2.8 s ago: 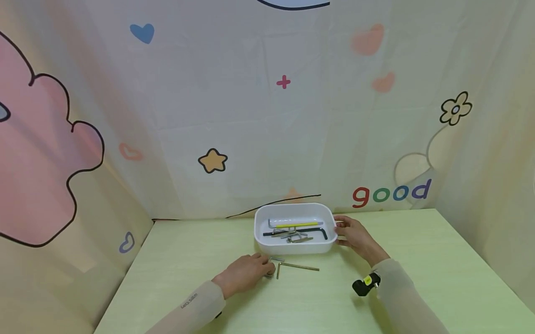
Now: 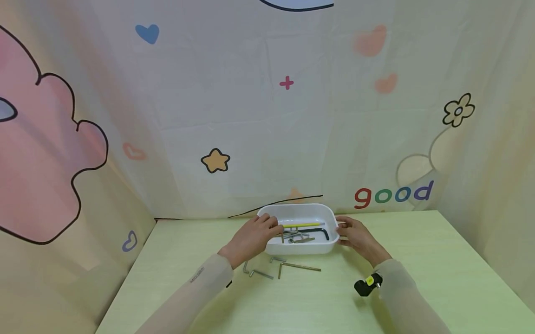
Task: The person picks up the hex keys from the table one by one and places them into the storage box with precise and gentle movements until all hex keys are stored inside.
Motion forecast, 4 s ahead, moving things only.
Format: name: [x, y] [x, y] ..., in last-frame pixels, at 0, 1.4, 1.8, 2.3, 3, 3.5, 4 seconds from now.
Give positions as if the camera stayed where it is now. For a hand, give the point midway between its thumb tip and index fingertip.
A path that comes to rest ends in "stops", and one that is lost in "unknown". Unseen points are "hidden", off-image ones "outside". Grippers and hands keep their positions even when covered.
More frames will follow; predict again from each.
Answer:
short brass-colored hex key: [283, 236] [291, 223] [294, 224] [296, 231] stops
left hand: [277, 228] [288, 215] [290, 217] [295, 216] [287, 221] [280, 235] [271, 250]

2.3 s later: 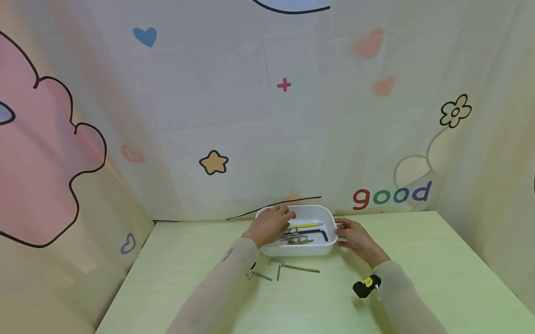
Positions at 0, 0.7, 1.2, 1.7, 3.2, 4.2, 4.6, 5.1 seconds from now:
medium silver hex key: [261, 276] [261, 276] [261, 276] [261, 276] [267, 278] [268, 275] [268, 270] [271, 260]
left hand: [293, 218] [286, 223] [279, 236] [270, 251] [265, 265] [264, 264] [263, 260] [266, 252]

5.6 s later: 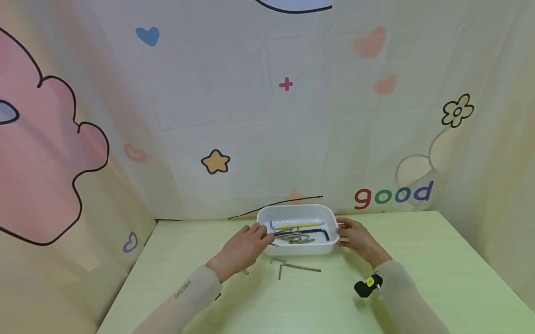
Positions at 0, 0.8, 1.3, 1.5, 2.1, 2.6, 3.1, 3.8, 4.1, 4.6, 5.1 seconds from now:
medium silver hex key: [273, 245] [276, 225] [282, 220] [282, 218] [287, 219] [290, 221] [288, 235] [288, 235] hidden hidden hidden
left hand: [268, 238] [270, 221] [276, 217] [278, 216] [284, 215] [290, 216] [292, 218] [286, 222] [287, 227] [295, 240] [304, 260]

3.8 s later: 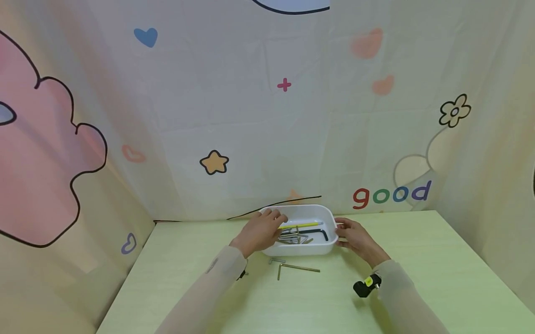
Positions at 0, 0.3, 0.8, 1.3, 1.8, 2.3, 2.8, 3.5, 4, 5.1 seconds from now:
long brass-colored hex key: [298, 268] [298, 268] [298, 268] [298, 268] [298, 268] [313, 271] [308, 278] [306, 276] [303, 269] [299, 237]
left hand: [285, 222] [286, 228] [294, 240] [303, 260] [306, 267] [305, 265] [303, 268] [300, 265] [294, 258] [290, 230]

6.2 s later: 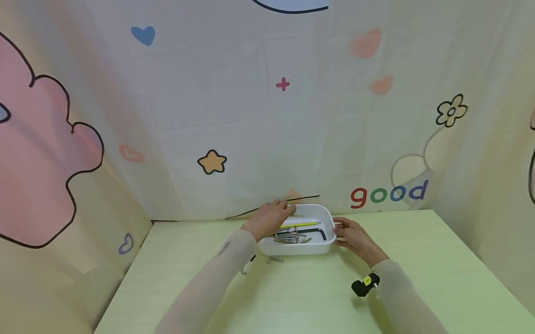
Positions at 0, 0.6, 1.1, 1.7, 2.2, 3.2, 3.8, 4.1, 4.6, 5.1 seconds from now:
long brass-colored hex key: [297, 215] [298, 217] [292, 227] [293, 234] stops
left hand: [290, 211] [292, 213] [294, 214] [294, 219] [288, 225] [270, 240] [258, 245] [251, 250] [247, 256] [246, 257]

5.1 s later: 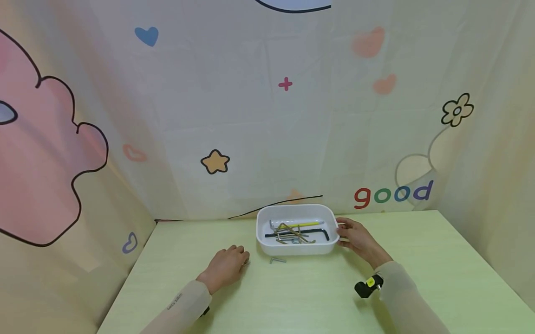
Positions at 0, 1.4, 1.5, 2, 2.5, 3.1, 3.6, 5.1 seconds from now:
small silver hex key: hidden [248, 259] [249, 257] [256, 249] [267, 239] [275, 227] [284, 220] hidden
left hand: [248, 257] [249, 251] [250, 250] [257, 243] [263, 233] [274, 223] [282, 217] [292, 216]

